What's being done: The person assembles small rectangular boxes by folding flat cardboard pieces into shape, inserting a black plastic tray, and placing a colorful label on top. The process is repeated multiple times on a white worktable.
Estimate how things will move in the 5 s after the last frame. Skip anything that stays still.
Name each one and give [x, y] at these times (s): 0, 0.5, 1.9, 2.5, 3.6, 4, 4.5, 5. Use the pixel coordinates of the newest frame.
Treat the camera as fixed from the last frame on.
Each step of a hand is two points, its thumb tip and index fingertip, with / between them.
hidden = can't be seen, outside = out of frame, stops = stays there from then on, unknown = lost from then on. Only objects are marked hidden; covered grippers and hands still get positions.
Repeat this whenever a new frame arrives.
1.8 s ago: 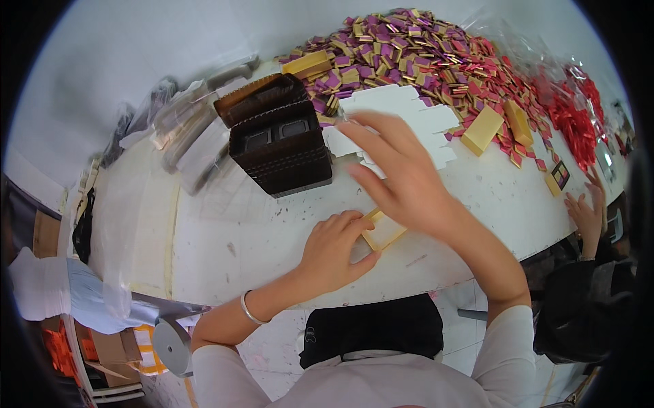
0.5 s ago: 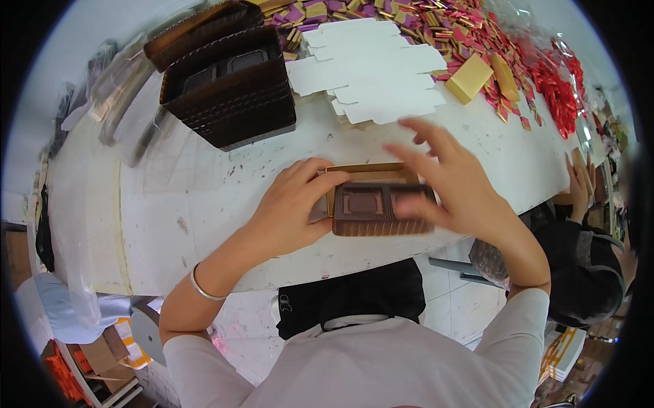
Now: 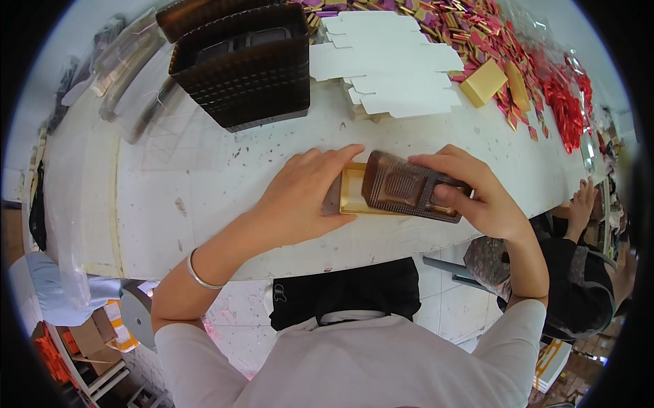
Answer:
gold cardboard box: [374, 190] [388, 197] [370, 181] [367, 180] [366, 190] [380, 183] [382, 184] [377, 186]
dark plastic tray: [414, 188] [388, 195] [371, 176] [370, 175] [368, 186] [383, 180] [383, 180] [379, 183]
purple and gold chocolate square: hidden hidden hidden [457, 52] [356, 184] [361, 182] [362, 183] [364, 188]
pink and gold chocolate square: hidden hidden hidden hidden hidden hidden [479, 77] [406, 184]
left hand: [347, 218]/[361, 150] [343, 221]/[365, 166] [339, 223]/[337, 157] [341, 216]/[336, 148] [346, 214]/[354, 164] [343, 215]/[357, 165] [348, 213]/[359, 164] [351, 219]/[363, 169]
right hand: [437, 190]/[417, 157] [409, 202]/[401, 170] [442, 50]/[446, 47] [455, 60]/[450, 40] [370, 181]/[370, 170] [451, 85]/[453, 72] [480, 76]/[480, 65] [404, 198]/[410, 184]

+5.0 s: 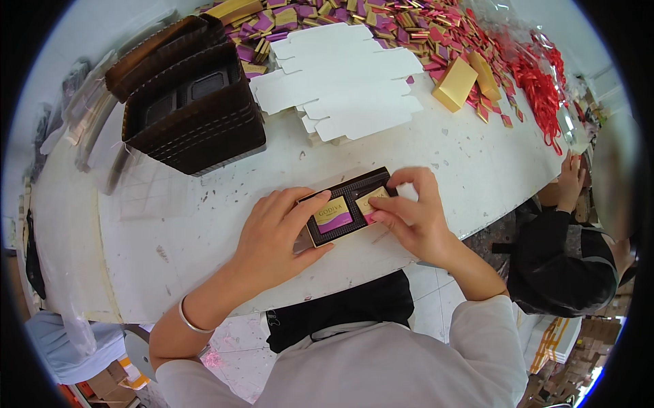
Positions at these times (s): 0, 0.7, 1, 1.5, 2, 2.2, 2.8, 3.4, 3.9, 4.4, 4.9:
gold cardboard box: [346, 208] [346, 214] [345, 217] [408, 200] [518, 145] stops
dark plastic tray: [346, 206] [347, 212] [346, 215] [410, 196] [523, 143] stops
purple and gold chocolate square: [331, 214] [328, 218] [326, 219] [396, 197] [519, 136] stops
pink and gold chocolate square: [373, 204] [372, 207] [367, 207] [431, 197] [530, 152] stops
gold cardboard box: [455, 84] [455, 84] [455, 84] [461, 82] [466, 80] [469, 71] [355, 215] [339, 210] [340, 208] [349, 209] [343, 225]
dark plastic tray: hidden hidden hidden hidden hidden hidden [183, 96] [192, 103] [391, 155] [356, 199] [350, 216]
left hand: [324, 244]/[327, 196] [315, 244]/[326, 197] [316, 245]/[325, 197] [320, 253]/[320, 196] [313, 242]/[317, 206] [314, 245]/[317, 208] [327, 247]/[338, 192] [333, 242]/[332, 187] [332, 236]/[325, 162] [320, 237]/[328, 178] [317, 250]/[327, 180]
right hand: [375, 216]/[378, 202] [384, 184]/[382, 177] [374, 184]/[373, 174] [430, 224]/[434, 193] [434, 87]/[460, 71] [456, 79]/[462, 72] [426, 82]/[422, 86] [240, 107]/[238, 97] [451, 140]/[397, 110] [397, 206]/[384, 170] [394, 249]/[380, 220]

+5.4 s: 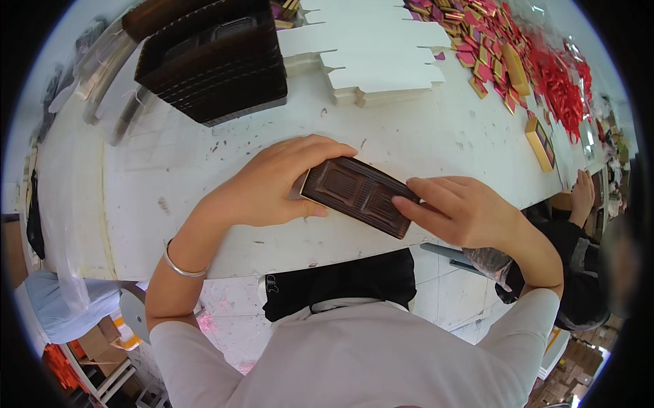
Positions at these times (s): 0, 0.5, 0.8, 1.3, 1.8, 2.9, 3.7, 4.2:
gold cardboard box: [359, 199] [356, 188] [360, 182] [366, 179] [368, 180] [379, 173] [385, 178] [387, 182]
dark plastic tray: [360, 197] [355, 187] [356, 181] [361, 178] [366, 178] [379, 171] [386, 177] [390, 180]
left hand: [325, 219]/[348, 153] [329, 219]/[347, 142] [336, 218]/[346, 149] [337, 207]/[351, 159] [343, 198]/[348, 147] [339, 179]/[354, 145] [343, 217]/[354, 144] [348, 221]/[357, 152]
right hand: [425, 215]/[404, 194] [383, 264]/[382, 195] [384, 214]/[382, 179] [458, 57]/[462, 45] [450, 52]/[437, 34] [358, 206]/[352, 190] [376, 211]/[363, 204] [381, 215]/[361, 206]

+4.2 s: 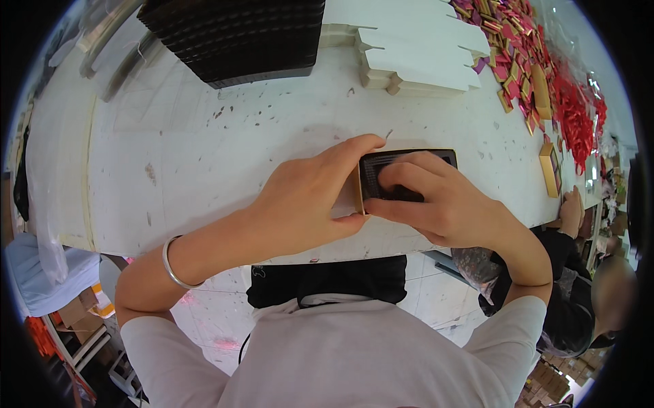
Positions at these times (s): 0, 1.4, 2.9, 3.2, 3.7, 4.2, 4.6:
gold cardboard box: [407, 181] [398, 191] [414, 174] [404, 168] [392, 168] [406, 173] [406, 172]
dark plastic tray: [408, 178] [399, 190] [415, 172] [407, 166] [396, 166] [408, 172] [407, 171]
purple and gold chocolate square: hidden hidden [404, 180] [384, 174] [371, 169] [386, 176] [392, 173]
pink and gold chocolate square: hidden hidden hidden hidden hidden [531, 113] [461, 175]
left hand: [356, 216]/[379, 143] [358, 184]/[368, 163] [372, 206]/[385, 156] [368, 201]/[382, 158] [354, 199]/[370, 158] [365, 204]/[383, 164] [368, 203]/[389, 162]
right hand: [393, 215]/[375, 203] [412, 213]/[420, 192] [395, 212]/[409, 180] [390, 181]/[394, 175] [485, 90]/[503, 89] [525, 107]/[517, 96] [462, 177]/[457, 168]

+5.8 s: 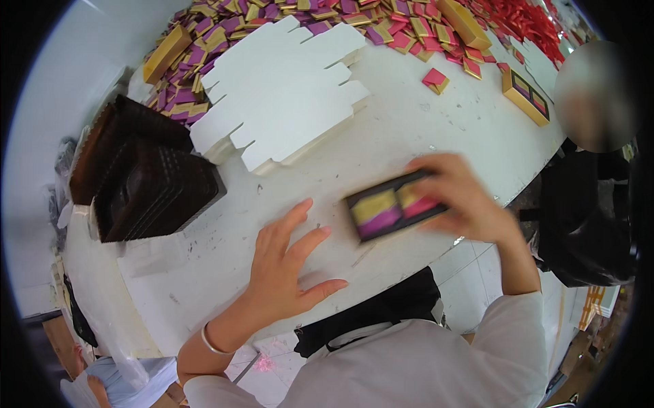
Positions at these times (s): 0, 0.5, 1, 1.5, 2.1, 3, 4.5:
gold cardboard box: [396, 206] [501, 108] stops
dark plastic tray: [396, 204] [505, 105] stops
purple and gold chocolate square: [376, 213] [495, 100] stops
pink and gold chocolate square: [417, 197] [517, 111] stops
gold cardboard box: hidden hidden [316, 5] outside [296, 250] [298, 240] [307, 265]
dark plastic tray: hidden hidden hidden [151, 162] [151, 162] [155, 158] [324, 238]
right hand: [428, 222]/[422, 186] [380, 129]/[360, 96] [216, 118]/[193, 69] [372, 3]/outside [327, 232]/[315, 174] [161, 170]/[169, 162] [391, 244]/[353, 246]

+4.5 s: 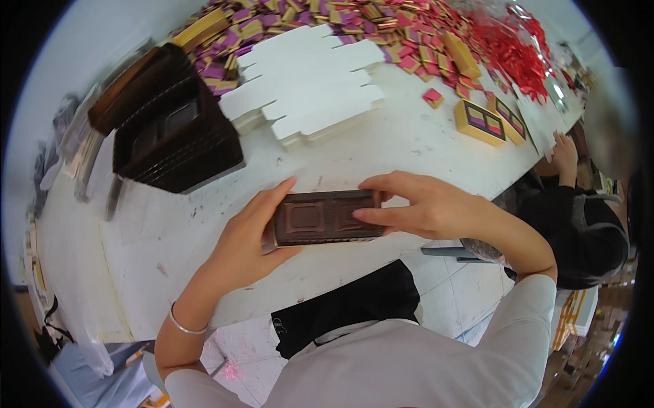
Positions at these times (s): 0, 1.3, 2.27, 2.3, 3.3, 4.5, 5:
gold cardboard box: [327, 223] [330, 218] [367, 195] [369, 194] [352, 196] [364, 195] [358, 197]
dark plastic tray: [329, 216] [323, 217] [338, 201] [341, 201] [339, 205] [349, 206] [354, 202]
purple and gold chocolate square: hidden hidden [401, 62] [401, 62] [330, 204] [334, 207] [339, 207]
pink and gold chocolate square: [433, 98] [433, 98] [433, 98] [433, 98] [433, 98] [386, 177] [403, 187]
left hand: [296, 249]/[294, 178] [304, 252]/[311, 195] [325, 243]/[310, 176] [326, 241]/[313, 175] [329, 240]/[316, 178] [329, 239]/[320, 178] [336, 241]/[323, 182]
right hand: [392, 221]/[362, 217] [368, 237]/[342, 212] [399, 76]/[405, 63] [390, 72]/[399, 61] [345, 216]/[334, 210] [405, 167]/[394, 159] [409, 203]/[402, 185]

